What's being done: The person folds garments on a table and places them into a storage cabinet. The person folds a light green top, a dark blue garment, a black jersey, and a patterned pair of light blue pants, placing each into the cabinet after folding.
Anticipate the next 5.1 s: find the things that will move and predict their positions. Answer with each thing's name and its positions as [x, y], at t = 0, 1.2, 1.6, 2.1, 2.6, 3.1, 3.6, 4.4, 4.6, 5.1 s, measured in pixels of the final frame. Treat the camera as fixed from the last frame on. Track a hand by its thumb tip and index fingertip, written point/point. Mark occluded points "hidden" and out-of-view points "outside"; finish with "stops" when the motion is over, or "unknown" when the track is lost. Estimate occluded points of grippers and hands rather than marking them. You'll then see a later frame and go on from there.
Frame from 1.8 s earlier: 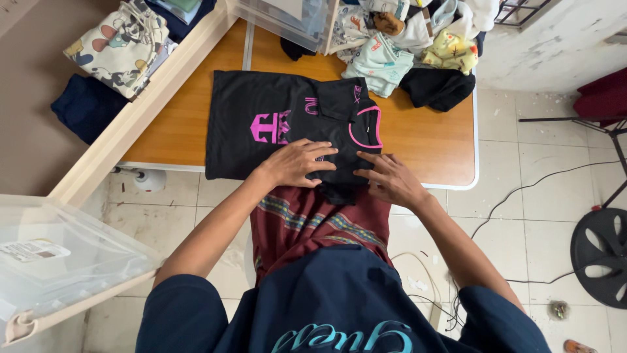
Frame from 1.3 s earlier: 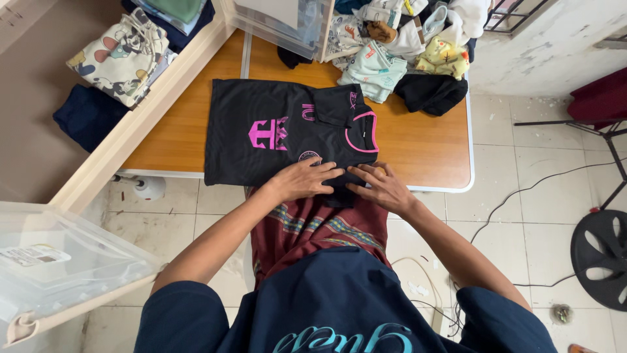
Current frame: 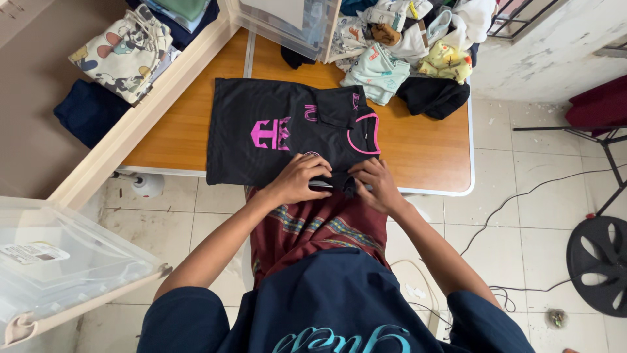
black jersey with pink trim: [292, 134] [289, 135] [292, 135] [290, 136] [289, 136] [289, 135] [286, 133] [282, 128] stops
left hand: [328, 194]/[327, 180] [328, 156]/[324, 153] [326, 158]/[321, 150] [324, 160]/[316, 144] [323, 167]/[313, 146] [330, 173]/[328, 150] [312, 139]/[307, 116] [267, 120]/[255, 102] [271, 104]/[266, 88] [239, 104]/[230, 83]
right hand: [357, 183]/[353, 178] [363, 162]/[360, 158] [358, 157]/[363, 155] [355, 163]/[355, 154] [354, 163]/[357, 154] [332, 179]/[337, 154] [331, 144]/[338, 122] [302, 128]/[321, 105] [280, 114]/[291, 88] [273, 115]/[286, 89]

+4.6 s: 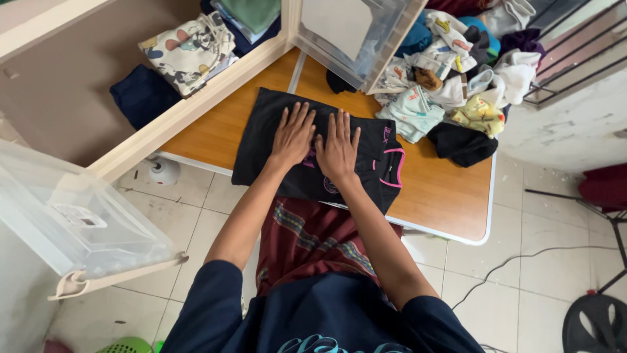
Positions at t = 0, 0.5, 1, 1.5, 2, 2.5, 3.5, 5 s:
black jersey with pink trim: [318, 150] [315, 149] [312, 150] [313, 150] [316, 152] [317, 152] [335, 155] [335, 149]
left hand: [312, 126]/[309, 110] [282, 120]/[277, 99] [282, 140]/[278, 119] [304, 178]/[303, 154] [299, 202]/[298, 193] [282, 192]/[283, 184] [271, 125]/[270, 122] [282, 105]/[276, 106]
right hand: [320, 137]/[335, 115] [312, 136]/[329, 115] [285, 151]/[298, 126] [316, 175]/[319, 153] [358, 217]/[361, 203] [364, 212]/[364, 208] [396, 154]/[394, 152] [392, 146]/[396, 143]

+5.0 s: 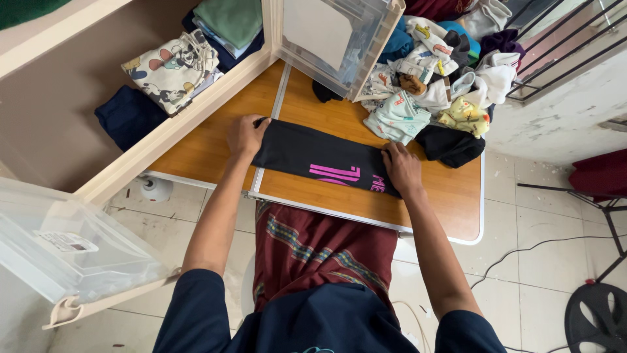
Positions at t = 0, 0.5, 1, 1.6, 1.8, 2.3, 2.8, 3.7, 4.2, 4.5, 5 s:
black jersey with pink trim: [326, 158] [328, 158] [328, 158] [340, 168] [354, 176] [361, 178] [355, 177] [339, 183] [353, 185] stops
left hand: [270, 117]/[264, 118] [310, 136]/[305, 125] [318, 159]/[314, 134] [304, 163]/[298, 137] [320, 181]/[310, 153] [321, 178]/[311, 149] [306, 169]/[298, 145] [281, 150]/[270, 137] [315, 151]/[304, 134] [327, 159]/[316, 144] [339, 158]/[332, 148]
right hand: [383, 152]/[386, 149] [354, 151]/[359, 139] [342, 169]/[353, 145] [360, 178]/[375, 154] [379, 183]/[389, 157] [338, 178]/[356, 153] [330, 178]/[350, 154] [304, 184]/[324, 159] [287, 209]/[322, 162] [312, 198]/[338, 169] [329, 199]/[345, 177]

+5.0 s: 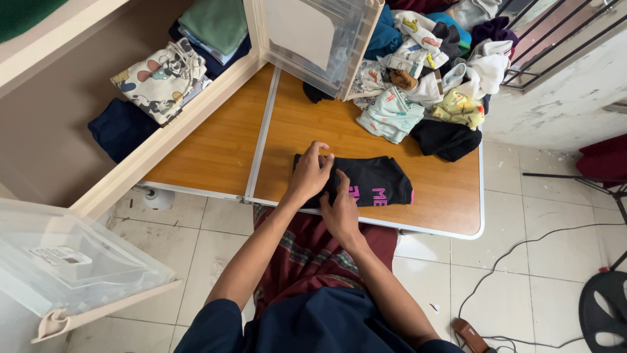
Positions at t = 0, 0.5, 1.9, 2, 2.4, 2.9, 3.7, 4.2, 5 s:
black jersey with pink trim: [352, 181] [353, 181] [354, 181] [354, 180] [354, 181] [341, 174] [360, 176] [363, 178] [364, 180]
left hand: [333, 154]/[326, 145] [327, 184]/[326, 161] [319, 181]/[292, 156] [315, 177]/[291, 158] [307, 180]/[297, 173] [310, 144]/[308, 132] [350, 197]/[351, 187] [364, 209]/[366, 200] [360, 183]/[364, 158]
right hand: [326, 196]/[340, 173] [335, 196]/[338, 173] [328, 178]/[350, 154] [328, 178]/[351, 153] [328, 177]/[352, 153] [332, 154]/[337, 123] [382, 162]/[374, 151] [399, 178]/[390, 167] [357, 193]/[375, 169]

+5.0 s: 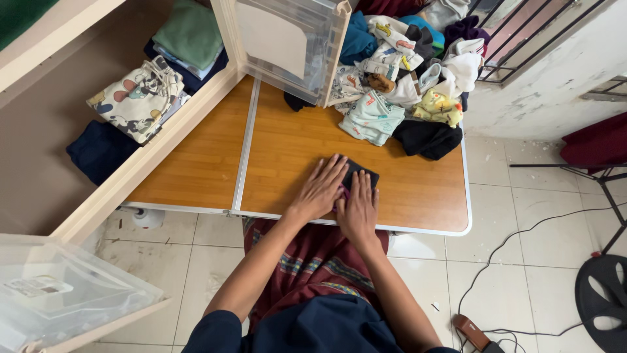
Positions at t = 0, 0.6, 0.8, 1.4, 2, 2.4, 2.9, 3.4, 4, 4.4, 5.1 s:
black jersey with pink trim: [348, 184] [344, 185] [342, 185] [343, 184] [345, 186] [344, 189] [321, 168] [245, 152] [117, 163] [54, 160] [79, 169]
left hand: [344, 188]/[346, 162] [342, 191]/[331, 165] [343, 191]/[338, 160] [344, 190]/[340, 160] [330, 183]/[312, 171] [338, 192]/[317, 183] [308, 166]/[299, 162] [225, 154]/[217, 152] [83, 173]/[79, 177] [39, 177]/outside [73, 186]/[14, 177]
right hand: [342, 198]/[358, 173] [350, 197]/[349, 172] [342, 186]/[345, 164] [346, 185]/[354, 165] [364, 195]/[377, 188] [359, 197]/[374, 192] [341, 173]/[349, 168] [267, 153]/[271, 143] [136, 157]/[132, 139] [74, 151]/[57, 125] [93, 163]/[86, 152]

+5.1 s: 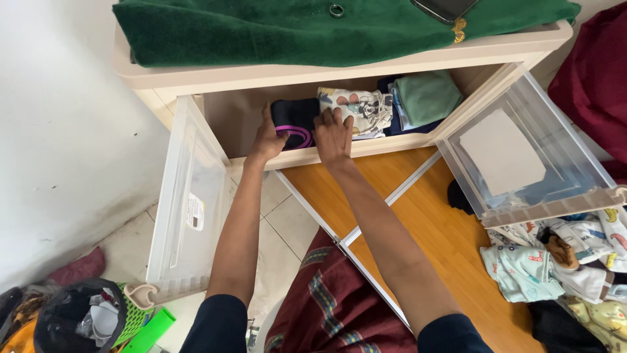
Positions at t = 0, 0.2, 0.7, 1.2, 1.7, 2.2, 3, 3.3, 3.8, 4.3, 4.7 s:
light blue patterned pants: [520, 273] [520, 273] [520, 273] [520, 273] [520, 273] [520, 273] [505, 271] [513, 278] [465, 280] [453, 285] [442, 275]
left hand: [287, 134]/[265, 100] [291, 141]/[277, 104] [303, 133]/[294, 114] [309, 157]/[309, 135] [354, 202]/[354, 187] [405, 249]/[418, 231] [505, 305]/[530, 297] [527, 310]/[530, 307] [520, 283]/[518, 276] [519, 338]/[522, 278] [470, 274]/[484, 254]
right hand: [315, 133]/[319, 122] [312, 131]/[320, 128] [306, 139]/[318, 134] [316, 159]/[318, 137] [359, 213]/[371, 194] [418, 255]/[429, 239] [524, 319]/[548, 320] [529, 327]/[556, 325] [547, 334]/[562, 333] [506, 332]/[532, 342] [554, 345]/[555, 341]

